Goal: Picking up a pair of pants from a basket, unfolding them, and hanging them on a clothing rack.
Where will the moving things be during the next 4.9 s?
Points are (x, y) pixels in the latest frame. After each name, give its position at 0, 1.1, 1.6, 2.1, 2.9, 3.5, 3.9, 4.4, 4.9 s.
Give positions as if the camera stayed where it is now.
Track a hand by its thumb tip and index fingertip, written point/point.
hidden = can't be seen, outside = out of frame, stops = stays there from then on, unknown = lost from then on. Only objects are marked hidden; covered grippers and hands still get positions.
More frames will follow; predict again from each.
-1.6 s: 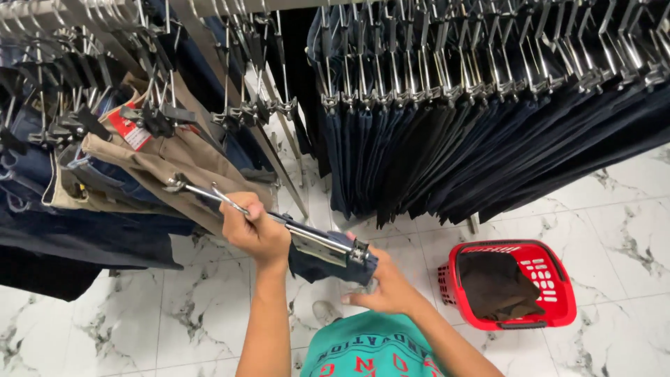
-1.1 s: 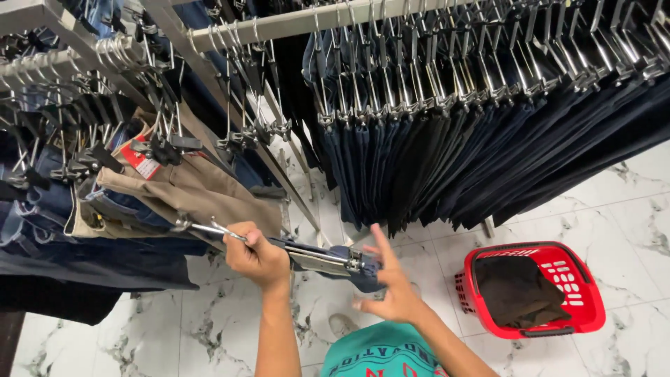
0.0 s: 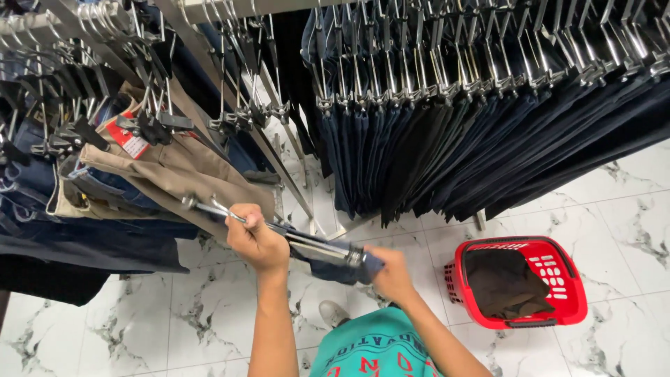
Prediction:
left hand: (242, 213)/(263, 221) (238, 207)/(262, 222) (222, 219)/(251, 225) (211, 217)/(238, 229) (184, 228)/(219, 224) (221, 232)/(249, 231) (216, 238)/(245, 233) (216, 243)/(244, 233) (376, 236)/(363, 244)
right hand: (364, 260)/(360, 256) (349, 286)/(343, 263) (363, 258)/(358, 252) (364, 278)/(345, 271) (381, 232)/(375, 217) (375, 253)/(368, 241) (360, 255)/(357, 232) (367, 256)/(363, 248) (376, 245)/(383, 205)

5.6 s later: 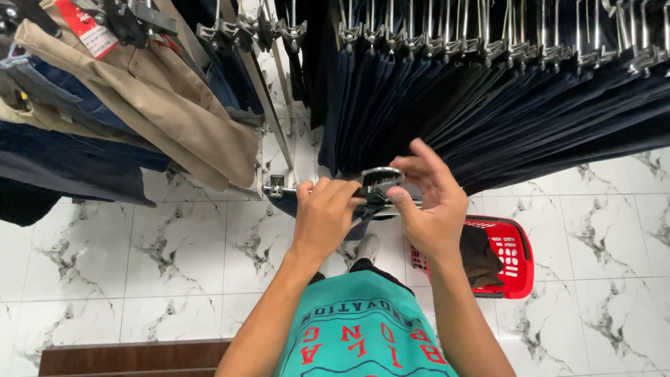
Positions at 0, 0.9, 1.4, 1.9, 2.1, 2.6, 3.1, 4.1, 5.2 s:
navy pants on a clip hanger: (356, 209) (386, 203) (393, 198) (391, 196) (393, 199) (393, 200) (387, 204) (389, 205) (386, 214)
left hand: (364, 192)/(360, 186) (354, 217)/(331, 202) (358, 232)/(352, 218) (351, 213)/(348, 192) (348, 228)/(345, 227) (340, 216)/(316, 209) (372, 230)/(372, 226) (357, 224)/(358, 208) (332, 212)/(318, 176)
right hand: (387, 186)/(414, 141) (456, 187)/(466, 175) (485, 174)/(503, 164) (483, 181)/(503, 170) (488, 178)/(507, 167) (503, 179)/(515, 168) (477, 194)/(486, 186) (485, 188)/(494, 181) (510, 201)/(506, 195)

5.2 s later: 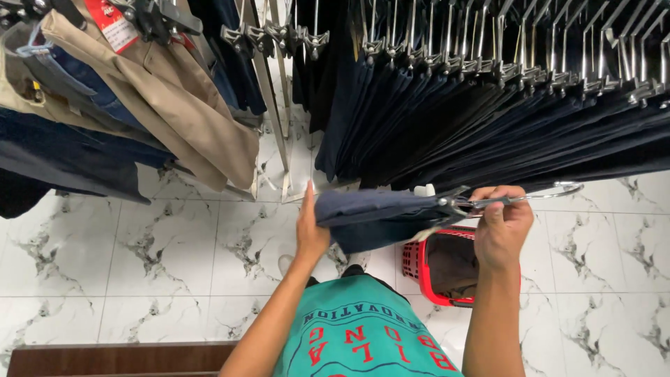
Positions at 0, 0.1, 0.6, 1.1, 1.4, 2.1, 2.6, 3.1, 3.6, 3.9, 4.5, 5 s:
navy pants on a clip hanger: (379, 217) (379, 211) (399, 212) (383, 206) (356, 218) (377, 203) (346, 198) (354, 201) (350, 202) (379, 187) (374, 185) (366, 207)
left hand: (325, 216)/(312, 180) (350, 235)/(350, 201) (327, 211)/(332, 173) (356, 238)/(358, 231) (309, 197)/(317, 191) (284, 201)/(285, 179) (309, 162)/(303, 136) (329, 163)/(340, 133) (339, 172)/(354, 155) (304, 165)/(305, 143) (323, 162)/(323, 137) (339, 202)/(341, 172)
right hand: (498, 202)/(493, 197) (500, 199)/(493, 194) (532, 200)/(528, 193) (481, 192)/(483, 187) (416, 219)/(414, 200) (403, 197)/(394, 175) (368, 215)/(360, 190) (383, 209)/(377, 186) (374, 209)/(370, 187) (436, 194)/(437, 171) (409, 185)/(408, 164) (383, 198)/(384, 158)

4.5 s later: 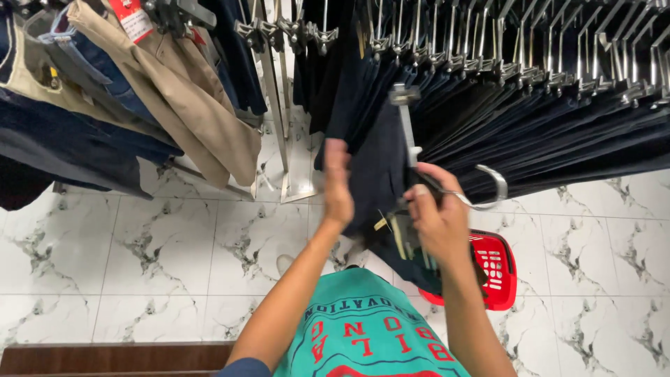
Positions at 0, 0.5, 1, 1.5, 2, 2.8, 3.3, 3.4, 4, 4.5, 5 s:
navy pants on a clip hanger: (385, 188) (375, 211) (325, 190) (333, 174) (338, 177) (338, 173) (320, 174) (331, 171) (316, 178) (352, 182) (374, 195)
left hand: (334, 165)/(334, 142) (349, 205)/(352, 175) (304, 158)/(309, 142) (322, 155)/(327, 137) (327, 163)/(334, 145) (347, 163)/(349, 147) (324, 155)/(329, 140) (357, 166)/(364, 152) (336, 172)/(332, 149) (361, 203)/(357, 154) (331, 219)/(329, 194)
right hand: (420, 189)/(419, 169) (393, 201)/(395, 163) (400, 175)/(391, 157) (330, 209)/(338, 189) (314, 213)/(329, 190) (322, 172)/(330, 151) (328, 163)/(336, 145) (300, 201)/(299, 190) (301, 229)/(294, 228) (338, 215)/(364, 153) (407, 179)/(405, 166)

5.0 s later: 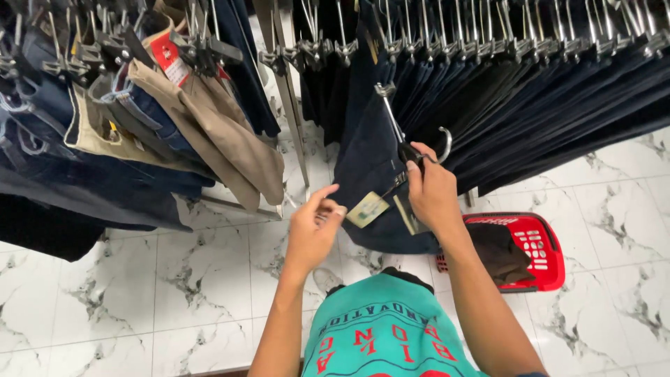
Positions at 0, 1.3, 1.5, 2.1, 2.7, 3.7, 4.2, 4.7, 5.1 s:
navy pants on a clip hanger: (382, 183) (360, 211) (358, 199) (346, 164) (307, 70) (294, 3) outside (287, 18) (290, 24)
left hand: (343, 211)/(338, 188) (312, 245)/(315, 233) (324, 244)/(326, 232) (388, 262)/(376, 211) (324, 162)/(309, 126) (305, 87)/(298, 53) (305, 67)/(301, 43) (309, 97)/(296, 59) (308, 104)/(303, 64)
right hand: (413, 164)/(409, 152) (384, 202)/(381, 180) (399, 191)/(400, 168) (365, 146)/(364, 118) (301, 73)/(303, 35) outside outside outside outside

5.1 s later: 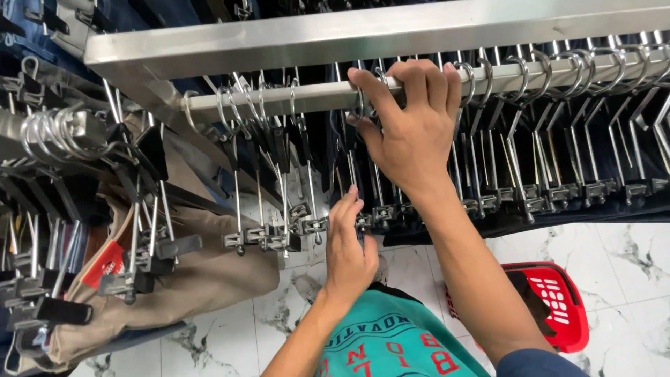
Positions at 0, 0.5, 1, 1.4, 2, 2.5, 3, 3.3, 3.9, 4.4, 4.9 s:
navy pants on a clip hanger: (349, 168) (348, 168) (346, 161) (348, 161) (352, 150) (367, 148) (369, 162) (375, 168) (379, 169) (380, 166) (378, 164)
left hand: (365, 237)/(362, 201) (361, 223)/(330, 195) (367, 218)/(359, 216) (370, 215)/(371, 215) (377, 219)/(374, 217) (400, 223)/(361, 199) (408, 219)/(372, 188) (401, 235)/(385, 189) (397, 238)/(386, 195) (395, 240)/(390, 193) (401, 237)/(385, 190)
right hand: (353, 115)/(354, 72) (351, 127)/(362, 61) (438, 167)/(448, 157) (382, 211)/(398, 216) (397, 213)/(401, 205) (370, 183)/(367, 165) (375, 201)/(371, 179) (396, 153)/(399, 122) (389, 104)/(382, 79) (397, 98)/(367, 80) (375, 112)/(366, 73)

